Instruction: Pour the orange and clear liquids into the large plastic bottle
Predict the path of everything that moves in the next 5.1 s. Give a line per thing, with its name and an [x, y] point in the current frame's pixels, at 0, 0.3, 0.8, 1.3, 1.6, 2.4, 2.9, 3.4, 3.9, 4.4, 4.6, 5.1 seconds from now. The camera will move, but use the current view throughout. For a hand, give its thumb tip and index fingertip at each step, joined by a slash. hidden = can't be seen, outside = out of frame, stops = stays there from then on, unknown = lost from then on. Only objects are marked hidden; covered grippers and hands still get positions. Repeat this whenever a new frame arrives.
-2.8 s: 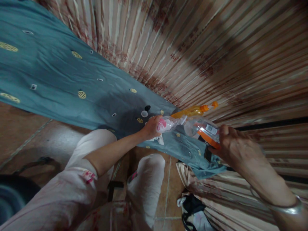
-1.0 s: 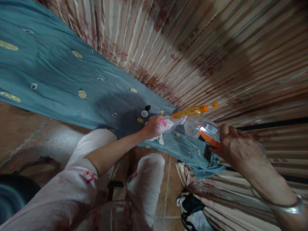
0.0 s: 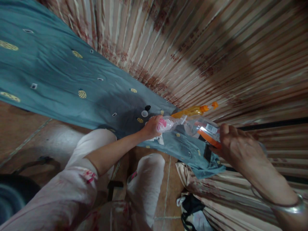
right hand: [213, 141]/[219, 137] [213, 141]/[220, 139] [215, 140]/[218, 137] [216, 139]/[220, 135] [215, 140]/[221, 135] [217, 137]/[220, 134] [217, 138]/[220, 133] [220, 135]/[221, 133] [220, 135]/[221, 132] [220, 137]/[222, 130] [222, 135]/[222, 132] [219, 133]/[223, 129]

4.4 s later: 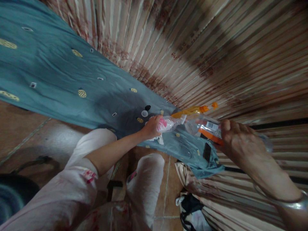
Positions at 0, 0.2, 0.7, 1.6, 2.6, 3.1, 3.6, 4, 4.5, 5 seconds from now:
clear plastic bottle with orange label: [220, 131] [220, 131] [221, 131] [222, 130] [223, 130] [224, 129] [226, 128] [226, 128] [227, 127] [228, 126]
right hand: [219, 137]/[222, 131] [221, 135]/[222, 132] [219, 133]/[223, 129] [221, 134]/[223, 130] [220, 135]/[223, 127] [220, 135]/[221, 126] [222, 134]/[223, 127] [223, 131]/[223, 123] [223, 129]/[222, 124] [228, 125]/[224, 122]

